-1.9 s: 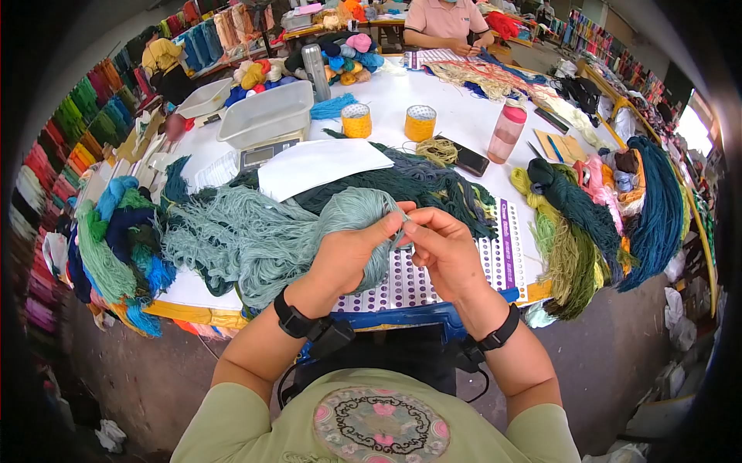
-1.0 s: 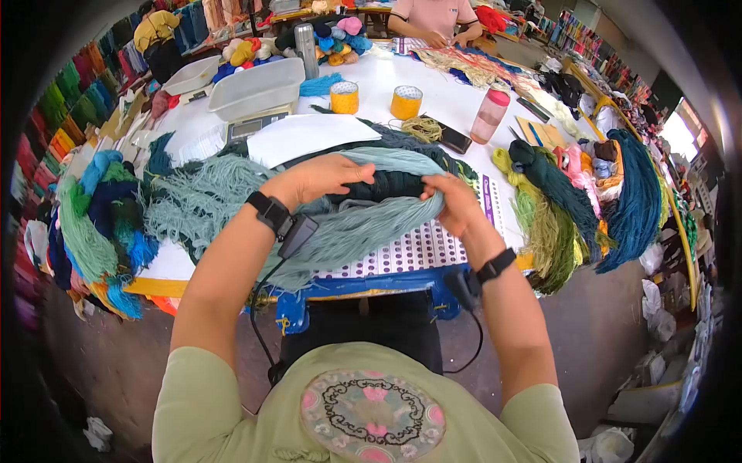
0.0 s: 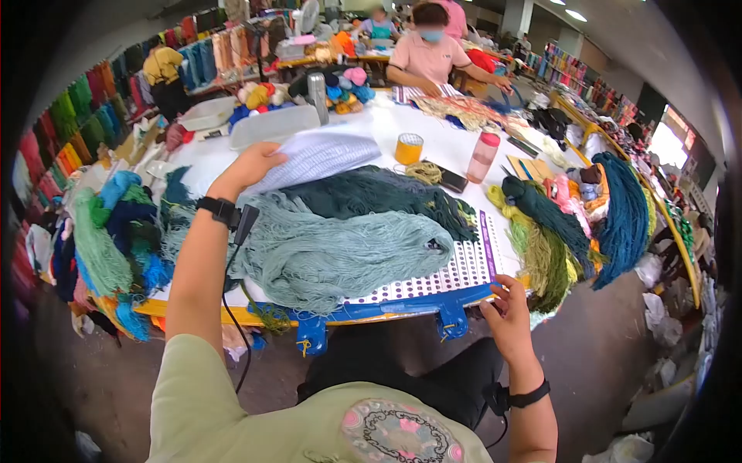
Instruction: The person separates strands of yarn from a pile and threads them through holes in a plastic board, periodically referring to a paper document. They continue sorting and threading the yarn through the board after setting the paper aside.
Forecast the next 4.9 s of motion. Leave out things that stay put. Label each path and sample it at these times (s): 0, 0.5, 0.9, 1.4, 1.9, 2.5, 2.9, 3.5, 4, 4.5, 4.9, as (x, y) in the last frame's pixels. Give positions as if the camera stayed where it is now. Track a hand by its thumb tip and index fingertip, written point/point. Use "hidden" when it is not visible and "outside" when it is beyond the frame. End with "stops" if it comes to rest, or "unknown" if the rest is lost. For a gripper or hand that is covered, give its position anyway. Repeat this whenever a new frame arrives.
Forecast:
printed paper document: (313, 159) (366, 149) (424, 218) (432, 218) (397, 204) (416, 242) (423, 276) (387, 242) (378, 237) (368, 228) (371, 230)
left hand: (285, 157)/(283, 156) (314, 166)/(327, 158) (381, 195)/(386, 193) (334, 173)/(321, 151) (360, 231)/(361, 214) (373, 256)/(378, 239) (381, 292)/(387, 272) (355, 257)/(355, 249) (349, 252)/(350, 248) (346, 247)/(348, 246) (353, 251)/(355, 249)
right hand: (483, 307)/(496, 279) outside (549, 297)/(563, 272) (492, 246)/(488, 235) (450, 268)/(448, 254) (453, 351)/(453, 347) (372, 347)/(374, 335) (495, 384)/(495, 381) (524, 379)/(523, 379) (523, 392)/(525, 388) (516, 355)/(517, 352)

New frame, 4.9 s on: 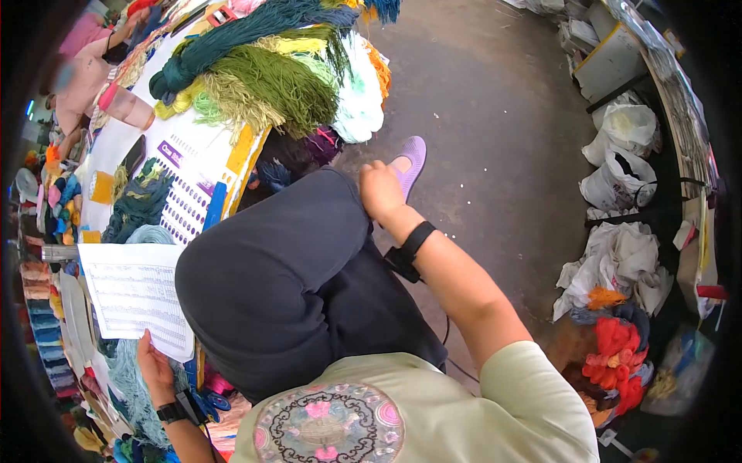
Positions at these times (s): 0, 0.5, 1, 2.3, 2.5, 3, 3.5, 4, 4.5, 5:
printed paper document: (137, 295) (149, 289) stops
right hand: (367, 181)/(365, 176) (355, 172)/(371, 166) (365, 173)/(364, 162) (369, 170)/(374, 167) (371, 171)/(374, 167) (378, 166)/(380, 163) (384, 165)/(384, 162) (377, 161)/(377, 159) (379, 161)/(381, 156) (361, 164)/(357, 168)

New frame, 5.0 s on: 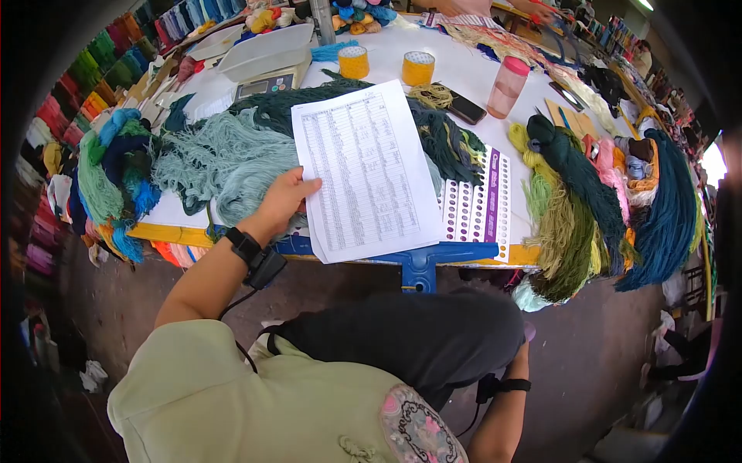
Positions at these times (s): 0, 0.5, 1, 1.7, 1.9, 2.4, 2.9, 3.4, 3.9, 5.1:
pale teal yarn hank: (232, 164) (232, 164) (232, 164) (232, 164) (232, 164) (232, 164) (232, 164) (232, 164) (299, 181) (278, 164)
printed paper document: (366, 172) (367, 174) (367, 174) (370, 173) (371, 172) (372, 171) (359, 160) (226, 54) (244, 95) (244, 95)
left hand: (319, 180)/(324, 178) (319, 181)/(324, 177) (318, 180)/(324, 178) (319, 182)/(324, 177) (320, 182)/(325, 177) (321, 184)/(326, 179) (301, 171)/(309, 165) (173, 95)/(174, 77) (410, 177)/(412, 182) (329, 102)/(370, 106)
right hand: (510, 325)/(503, 320) (504, 340)/(500, 338) (509, 337)/(506, 330) unknown

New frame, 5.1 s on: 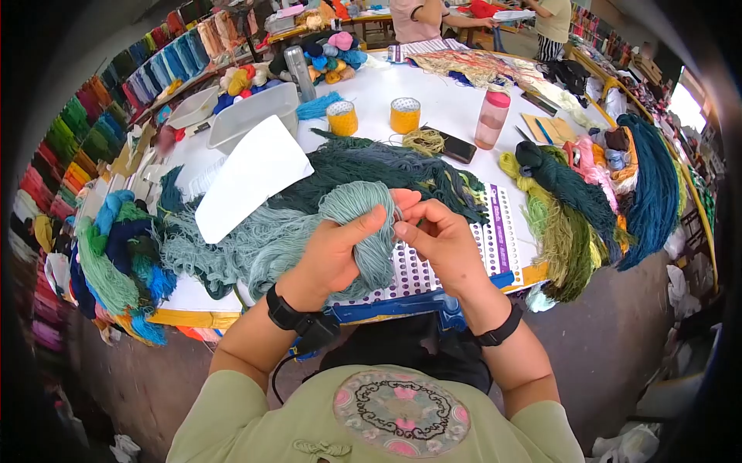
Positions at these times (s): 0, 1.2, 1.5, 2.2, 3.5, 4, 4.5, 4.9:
left hand: (376, 205)/(404, 195) (374, 201)/(402, 210) (370, 196)/(400, 193) (380, 204)/(404, 192) (387, 204)/(410, 197) (396, 210)/(410, 204) (386, 203)/(408, 200) (398, 211)/(417, 200)
right hand: (399, 229)/(401, 222) (423, 205)/(426, 199) (406, 225)/(406, 220) (404, 224)/(399, 219) (414, 224)/(416, 227) (424, 214)/(416, 213) (427, 213)/(421, 211) (416, 223)/(408, 216)

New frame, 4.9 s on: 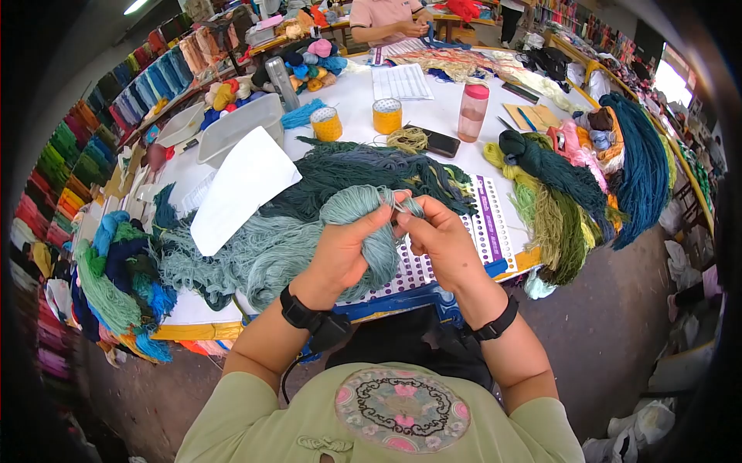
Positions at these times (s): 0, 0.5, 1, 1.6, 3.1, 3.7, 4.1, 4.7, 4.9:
pale teal yarn hank: (292, 245) (294, 253) (271, 257) (291, 247) (299, 251) (292, 248) (298, 245) (302, 244) (294, 239)
small bunch of pale teal strands: hidden (497, 218) (567, 231) (461, 210) (493, 224) (496, 228) (498, 230) (416, 224) (389, 222)
left hand: (382, 206)/(401, 195) (214, 199)/(214, 198) (144, 208)/(157, 194) (401, 227)/(402, 234) (406, 231)/(406, 241) (365, 221)/(370, 236) (381, 220)/(383, 225) (384, 217)/(390, 223) (276, 196)/(282, 194)
right hand: (400, 217)/(393, 210) (564, 193)/(558, 195) (595, 168)/(589, 166) (438, 171)/(435, 174) (414, 220)/(418, 214) (419, 226)/(421, 220) (416, 228)/(419, 225) (413, 225)/(419, 229) (415, 219)/(422, 230)

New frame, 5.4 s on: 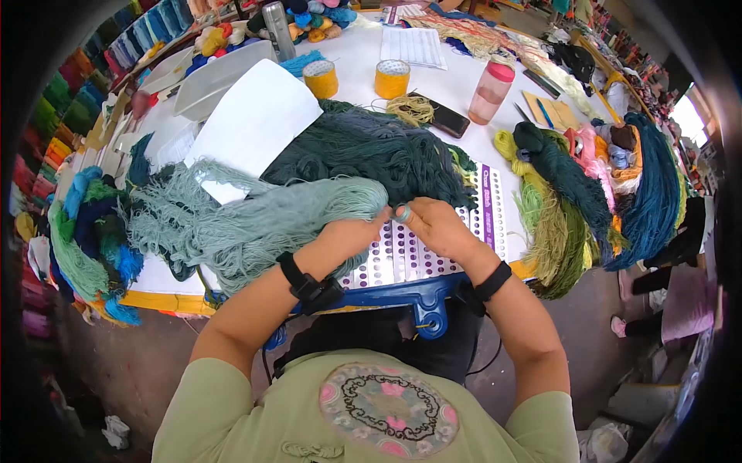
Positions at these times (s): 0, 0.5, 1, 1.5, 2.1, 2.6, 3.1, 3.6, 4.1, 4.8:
pale teal yarn hank: (264, 226) (258, 220) (251, 222) (257, 237) (260, 239) (262, 237) (263, 239) stops
small bunch of pale teal strands: (401, 213) (368, 215) hidden hidden hidden hidden hidden hidden hidden hidden
left hand: (391, 204)/(385, 216) (337, 209)/(333, 215) (344, 154)/(393, 158) (400, 199)/(420, 187) (387, 181)/(419, 178) (373, 173)/(411, 174) (374, 173)/(421, 182) (392, 187)/(426, 185) (407, 199)/(424, 189) (402, 194)/(427, 187)
right hand: (399, 214)/(411, 221) (404, 221)/(408, 219) (385, 204)/(381, 195) (418, 212)/(414, 212) (430, 198)/(424, 205) (434, 195)/(424, 193) (417, 214)/(412, 208) (416, 207)/(407, 203) (422, 203)/(408, 192) (432, 201)/(416, 203)

